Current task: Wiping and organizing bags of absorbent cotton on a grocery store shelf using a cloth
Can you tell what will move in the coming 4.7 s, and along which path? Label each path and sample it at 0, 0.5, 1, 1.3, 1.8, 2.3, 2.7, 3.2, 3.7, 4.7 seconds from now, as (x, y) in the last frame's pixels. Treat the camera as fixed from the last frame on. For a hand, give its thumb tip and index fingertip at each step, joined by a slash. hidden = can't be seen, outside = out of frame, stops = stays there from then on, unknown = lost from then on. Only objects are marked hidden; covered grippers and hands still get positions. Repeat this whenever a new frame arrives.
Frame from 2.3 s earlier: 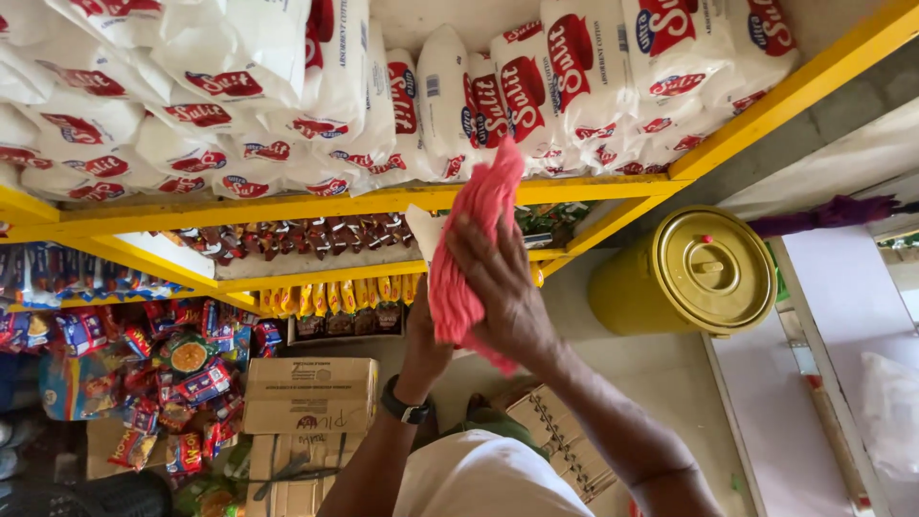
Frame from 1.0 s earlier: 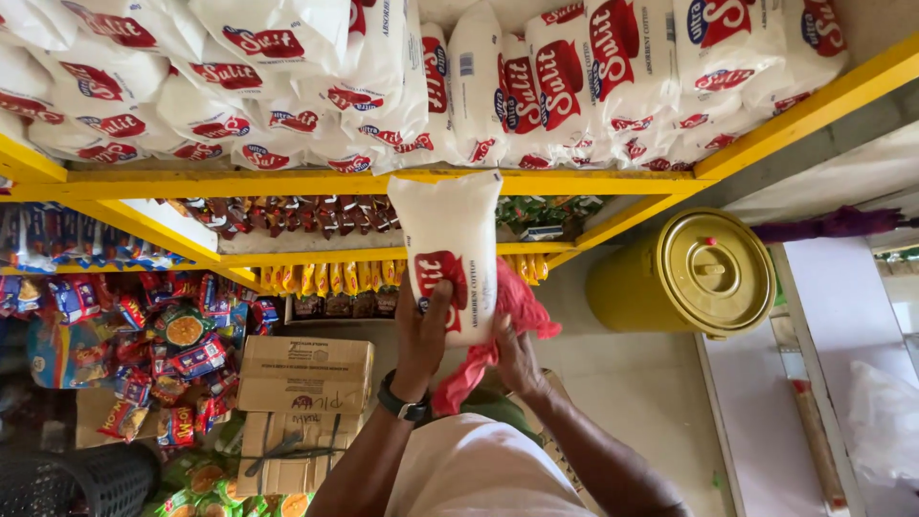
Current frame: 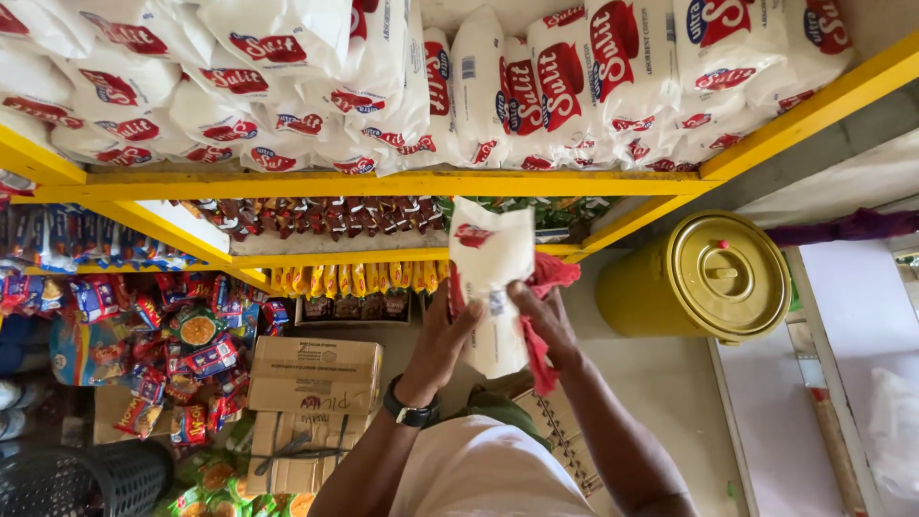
pink cloth: (546, 294) (515, 319) (541, 248) (515, 202) (486, 177) (492, 199) (509, 299) (585, 330) (703, 331) (671, 379)
white Sulit cotton bag: (491, 284) (460, 252) (498, 148) (498, 85) (465, 70) (457, 45) (455, 51) (462, 41) (459, 52) (459, 52)
white Sulit cotton bag: (722, 39) (722, 39) (722, 39) (722, 39) (722, 39) (722, 39) (722, 39) (722, 39) (722, 39) (710, 9)
left hand: (486, 301)/(470, 254) (470, 267)/(435, 244) (510, 202)/(457, 154) (470, 210)/(450, 171) (446, 213)/(443, 188) (513, 130)/(498, 85) (477, 123)/(479, 75) (486, 125)/(484, 74) (623, 97)/(620, 72) outside
right hand: (505, 274)/(511, 246) (474, 320)/(479, 331) (504, 230)/(498, 239) (520, 150)/(510, 172) (487, 119)/(487, 141) (486, 147)/(483, 162) (509, 265)/(509, 267) (611, 307)/(600, 305) (729, 355)/(721, 329) (697, 378)/(682, 367)

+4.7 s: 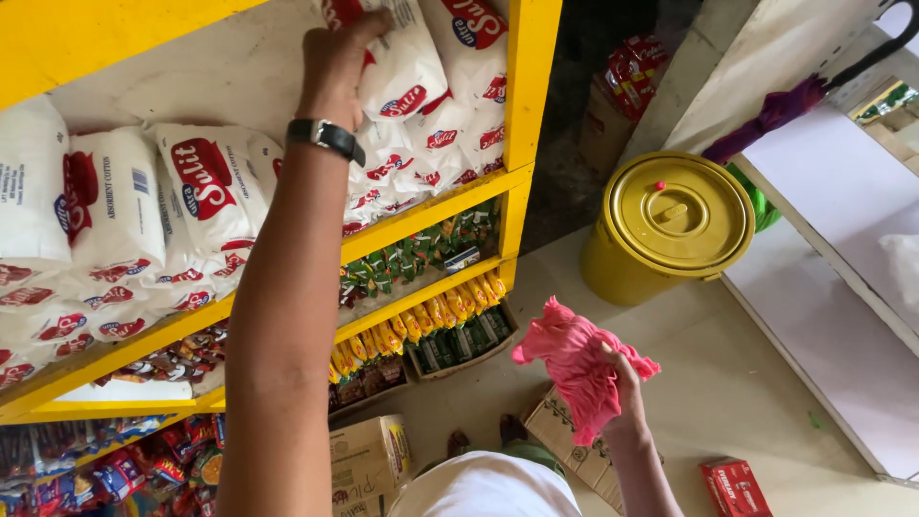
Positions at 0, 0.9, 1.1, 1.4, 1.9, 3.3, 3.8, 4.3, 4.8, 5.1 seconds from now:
pink cloth: (582, 362) (492, 305) (446, 276) (422, 367) (452, 298) (315, 343) (345, 387) (393, 326) (427, 312) (432, 312)
white Sulit cotton bag: (392, 55) (403, 302) (409, 321) (353, 315) (391, 329) (324, 350) (318, 326) (367, 355) (371, 324) (389, 328)
left hand: (391, 19)/(375, 35) (381, 321)/(371, 285) (398, 339)/(384, 317) (345, 321)/(352, 310) (410, 366)/(362, 336) (288, 418)/(319, 375) (333, 414)/(364, 380) (344, 352)/(377, 342) (380, 354)/(363, 312) (359, 340)/(381, 318)
right hand: (601, 351)/(590, 345) (490, 326)/(473, 306) (433, 326)/(439, 327) (417, 393)/(420, 387) (421, 331)/(426, 327) (327, 385)/(308, 333) (363, 449)/(345, 395) (378, 338)/(388, 299) (384, 312)/(388, 308) (390, 312)/(396, 300)

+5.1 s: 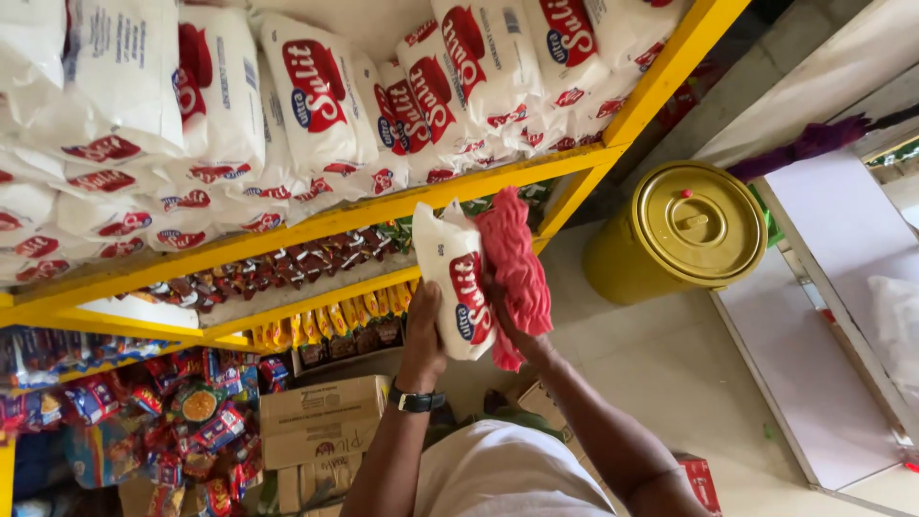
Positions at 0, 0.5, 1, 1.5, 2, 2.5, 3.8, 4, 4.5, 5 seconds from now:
pink cloth: (515, 269) (514, 262) (489, 294) (507, 266) (447, 312) (453, 293) (513, 345) (524, 326) (536, 310) (522, 306)
white Sulit cotton bag: (455, 280) (448, 283) (435, 269) (446, 267) (409, 252) (438, 257) (466, 275) (466, 273) (466, 259) (455, 260)
left hand: (431, 286)/(445, 269) (430, 283)/(437, 257) (449, 280)/(434, 248) (435, 277)/(438, 251) (427, 270)/(419, 252) (450, 301)/(446, 278) (479, 301)/(440, 258) (479, 300)/(447, 266) (521, 348)/(477, 268) (470, 327)/(425, 247)
right hand: (477, 261)/(473, 252) (470, 288)/(481, 291) (443, 313)/(458, 276) (463, 270)/(476, 261) (447, 375)/(440, 337) (447, 300)/(441, 258) (462, 314)/(459, 309) (471, 312)/(464, 305) (475, 299)/(470, 288) (488, 287)/(491, 309)

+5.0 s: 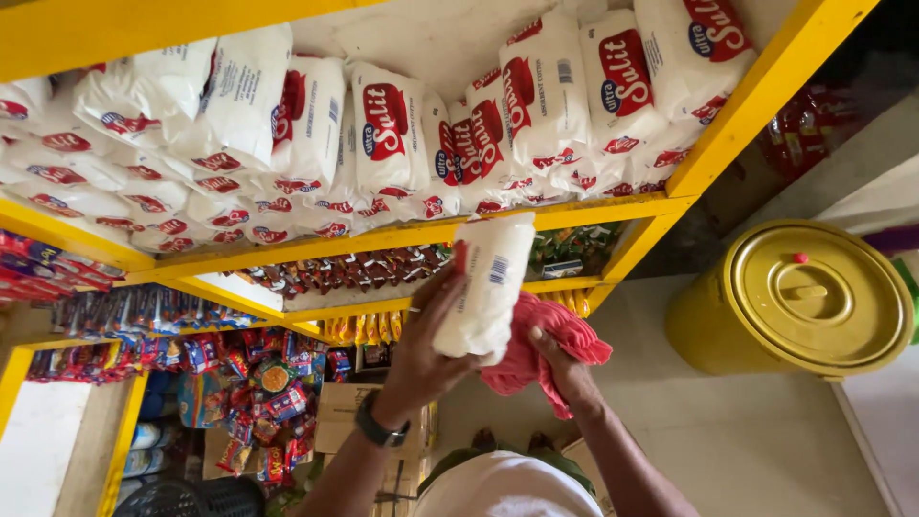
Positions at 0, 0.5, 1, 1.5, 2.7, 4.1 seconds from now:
pink cloth: (543, 345) (532, 359) (564, 364) (564, 361) (582, 364) (647, 394)
white Sulit cotton bag: (484, 287) (351, 92) (364, 108) (364, 105) (369, 101) (365, 135)
left hand: (488, 354)/(456, 271) (387, 159)/(348, 96) (380, 139)/(359, 100) (396, 107)/(376, 100) (404, 132)/(367, 72) (540, 93)/(516, 107)
right hand: (511, 319)/(512, 341) (526, 335)/(521, 333) (554, 335)/(557, 328) (554, 333)/(551, 330) (602, 339)/(589, 332) (676, 373)/(655, 362)

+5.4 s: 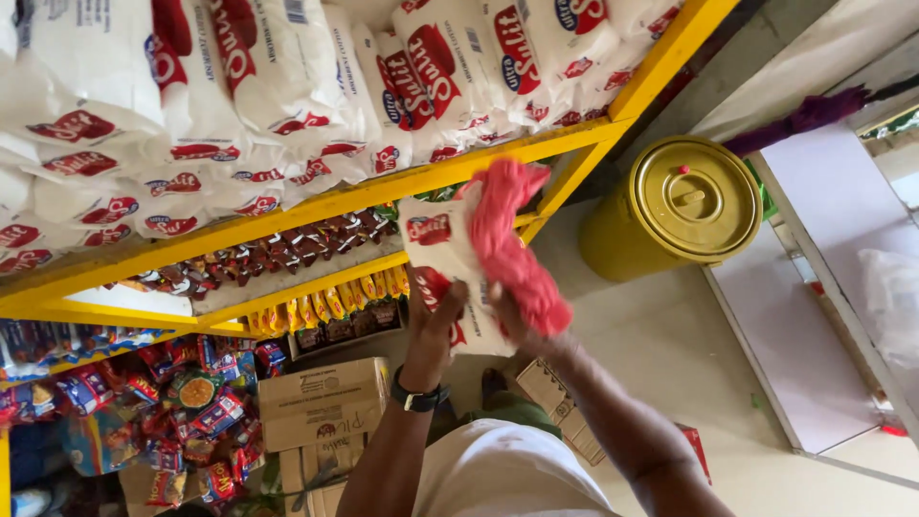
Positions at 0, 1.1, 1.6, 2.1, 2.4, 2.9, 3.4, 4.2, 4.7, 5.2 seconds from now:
pink cloth: (513, 244) (480, 262) (429, 313) (473, 302) (450, 316) (474, 291) (503, 287) (549, 299) (474, 310) (515, 311)
white Sulit cotton bag: (452, 273) (437, 307) (395, 285) (425, 308) (419, 292) (433, 291) (459, 299) (467, 322) (459, 298) (442, 315)
left hand: (463, 292)/(417, 247) (435, 302)/(446, 269) (425, 321)/(408, 281) (430, 326)/(401, 278) (434, 334)/(422, 283) (463, 315)/(452, 277) (448, 320)/(440, 274) (440, 319)/(452, 304) (461, 343)/(461, 320) (418, 304)/(424, 321)
right hand: (465, 322)/(476, 277) (455, 290)/(455, 265) (419, 380)/(405, 336) (440, 322)/(445, 274) (443, 404)/(424, 352) (468, 347)/(450, 299) (484, 296)/(465, 256) (469, 335)/(470, 292) (468, 350)/(441, 311) (501, 258)/(459, 268)

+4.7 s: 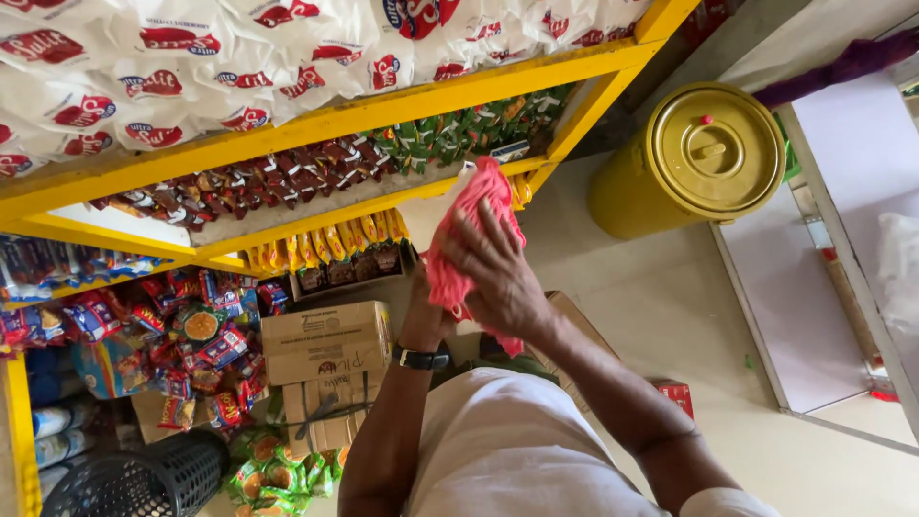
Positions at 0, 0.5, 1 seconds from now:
pink cloth: (471, 244) (513, 245) (471, 240)
white Sulit cotton bag: (457, 237) (438, 249) (429, 222)
left hand: (457, 281)/(458, 259) (413, 235)/(419, 254) (446, 253)/(441, 234)
right hand: (463, 286)/(436, 243) (501, 185)/(457, 200) (450, 312)/(430, 250)

